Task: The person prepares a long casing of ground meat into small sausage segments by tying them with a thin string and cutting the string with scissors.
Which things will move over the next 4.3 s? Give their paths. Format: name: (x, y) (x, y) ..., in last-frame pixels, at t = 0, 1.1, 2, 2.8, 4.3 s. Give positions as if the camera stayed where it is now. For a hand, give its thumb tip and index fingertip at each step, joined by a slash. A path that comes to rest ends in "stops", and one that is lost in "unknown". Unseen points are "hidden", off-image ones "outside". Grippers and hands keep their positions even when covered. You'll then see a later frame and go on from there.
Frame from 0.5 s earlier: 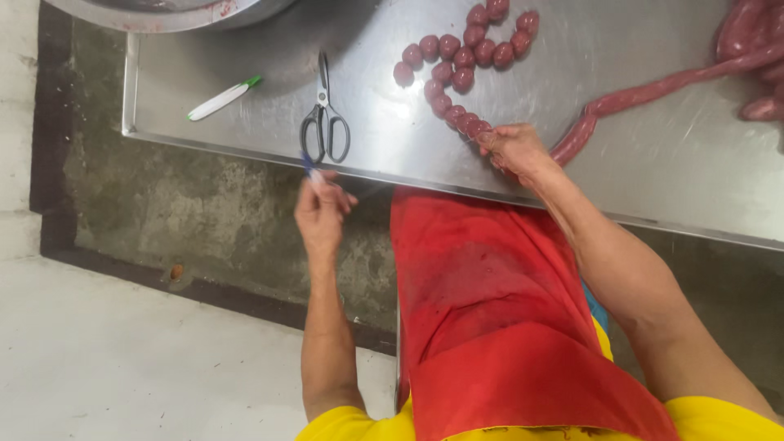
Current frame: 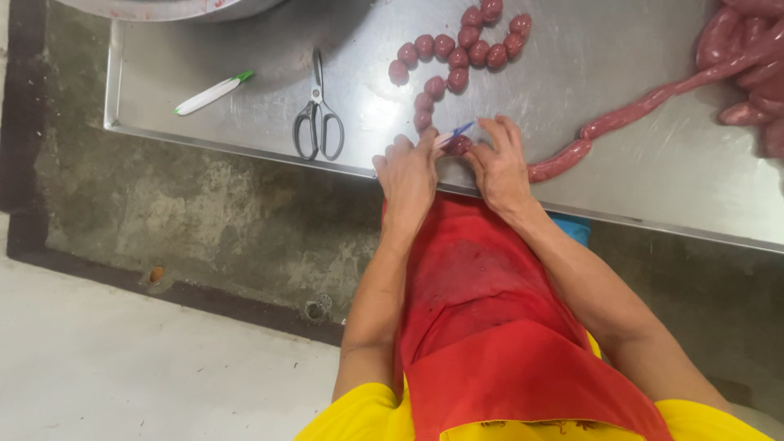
blue-tipped string shuttle: (448, 137) (467, 180) (492, 167) (511, 200) (453, 146)
chain of tied sausage balls: (453, 69) (446, 64) (448, 77) (453, 74) (475, 75)
long meat-filled casing: (612, 120) (621, 113) (613, 123) (612, 120) (623, 107)
left hand: (446, 152)/(442, 133) (453, 186)/(454, 172) (497, 177)/(488, 143) (515, 206)/(513, 189) (438, 164)/(436, 141)
right hand: (470, 156)/(471, 147) (476, 143)/(473, 147) (485, 144)/(473, 150) (488, 146)/(483, 160) (532, 183)/(573, 145)

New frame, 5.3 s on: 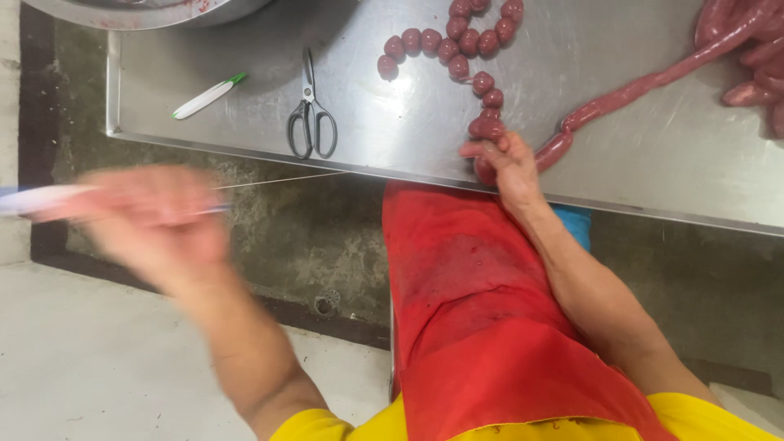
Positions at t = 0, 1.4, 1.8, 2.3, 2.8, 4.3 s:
gray-handled scissors: (310, 107) (424, 184) (441, 189) (428, 192) (393, 179) (268, 166)
blue-tipped string shuttle: (49, 198) (342, 122) stops
chain of tied sausage balls: (459, 64) (472, 59) (466, 57) (460, 50) (439, 47) (409, 76)
long meat-filled casing: (600, 107) (607, 95) (605, 102) (605, 98) (590, 93) (559, 71)
left hand: (91, 202)/(164, 208) (422, 213)/(430, 175) (431, 210)/(450, 181) (426, 206)/(441, 180) (400, 197)/(406, 165) (423, 190)/(417, 191)
right hand: (482, 145)/(489, 144) (497, 152)/(486, 145) (505, 153)/(488, 143) (494, 158)/(476, 143) (491, 118)/(474, 98) (410, 60)/(418, 51)

